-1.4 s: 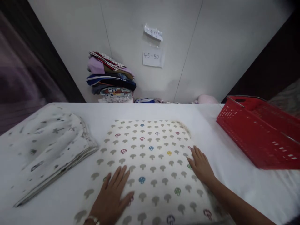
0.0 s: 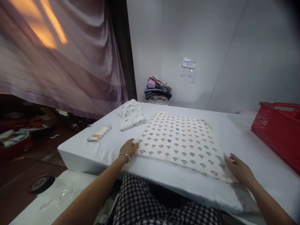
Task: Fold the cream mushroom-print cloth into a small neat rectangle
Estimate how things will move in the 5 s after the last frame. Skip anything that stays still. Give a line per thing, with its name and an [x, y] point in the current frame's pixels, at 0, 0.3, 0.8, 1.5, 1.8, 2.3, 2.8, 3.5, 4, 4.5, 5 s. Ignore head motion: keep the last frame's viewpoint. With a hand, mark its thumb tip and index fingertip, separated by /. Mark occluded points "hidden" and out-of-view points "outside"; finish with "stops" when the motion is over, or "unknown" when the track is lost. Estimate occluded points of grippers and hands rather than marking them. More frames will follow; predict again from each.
left hand: [138, 143]/[134, 140] [141, 141]/[138, 145] [139, 144]/[138, 146] [139, 145]/[135, 146] [140, 146]/[139, 146] [147, 141]/[144, 138] [156, 137]/[152, 130] [154, 138]/[151, 131] [155, 137]/[152, 130] [155, 137]/[152, 130] [154, 139]/[152, 132]
right hand: [225, 157]/[229, 154] [229, 168]/[236, 166] [229, 169]/[238, 165] [234, 166]/[235, 165] [240, 171]/[242, 168] [226, 159]/[227, 152] [203, 135]/[205, 132] [207, 126]/[206, 125] [199, 127]/[200, 127] [201, 125]/[202, 126] [209, 122]/[208, 125]

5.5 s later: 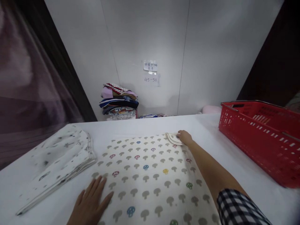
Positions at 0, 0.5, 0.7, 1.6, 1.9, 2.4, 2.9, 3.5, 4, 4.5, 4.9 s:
cream mushroom-print cloth: [145, 180] [145, 181] [145, 180] [146, 180] [145, 180] [146, 180] [149, 180] [150, 179] [147, 189] [147, 192] [148, 192]
left hand: [102, 203]/[109, 190] [101, 203]/[109, 191] [104, 202]/[108, 186] [106, 199]/[106, 181] [106, 200]/[107, 182] [109, 196]/[107, 179] [112, 195]/[107, 180] [113, 193]/[108, 178] [95, 218]/[98, 199] outside outside
right hand: [178, 135]/[178, 133] [179, 134]/[179, 135] [179, 132]/[178, 134] [181, 136]/[182, 140] [184, 138]/[184, 140] [182, 137]/[184, 138] [178, 145]/[178, 139] [193, 176]/[192, 166] outside/[236, 224] outside outside

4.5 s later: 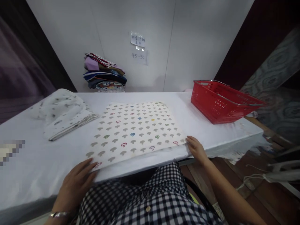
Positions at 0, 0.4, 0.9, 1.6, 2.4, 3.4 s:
left hand: [95, 172]/[97, 164] [87, 169]/[92, 162] unknown
right hand: [189, 144]/[185, 139] [189, 141]/[185, 138] [189, 143]/[185, 140] [190, 145]/[185, 141] [163, 148]/[158, 146] [167, 151]/[159, 149]

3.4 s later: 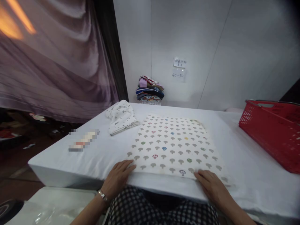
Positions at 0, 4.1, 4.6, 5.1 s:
right hand: [202, 182]/[192, 174] [181, 124]/[183, 120] [191, 123]/[194, 121] [192, 131]/[196, 127]

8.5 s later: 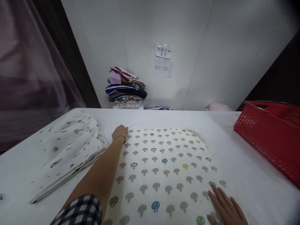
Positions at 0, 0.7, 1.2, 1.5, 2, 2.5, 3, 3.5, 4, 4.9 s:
left hand: [126, 127]/[124, 128] [137, 135]/[132, 128] unknown

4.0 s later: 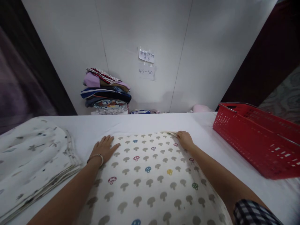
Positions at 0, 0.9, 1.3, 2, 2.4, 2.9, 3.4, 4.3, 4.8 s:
left hand: [118, 144]/[112, 137] [117, 144]/[112, 137] [118, 144]/[113, 137] [118, 144]/[112, 137] [118, 144]/[113, 137] [118, 144]/[113, 137] [118, 144]/[114, 137] [115, 136]/[113, 132] [120, 138]/[119, 136]
right hand: [178, 136]/[177, 138] [179, 133]/[177, 130] [175, 144]/[173, 145] [179, 135]/[177, 136] [178, 144]/[174, 138] [178, 135]/[176, 135] [178, 132]/[177, 130] [176, 129]/[176, 131] [177, 130]/[178, 132]

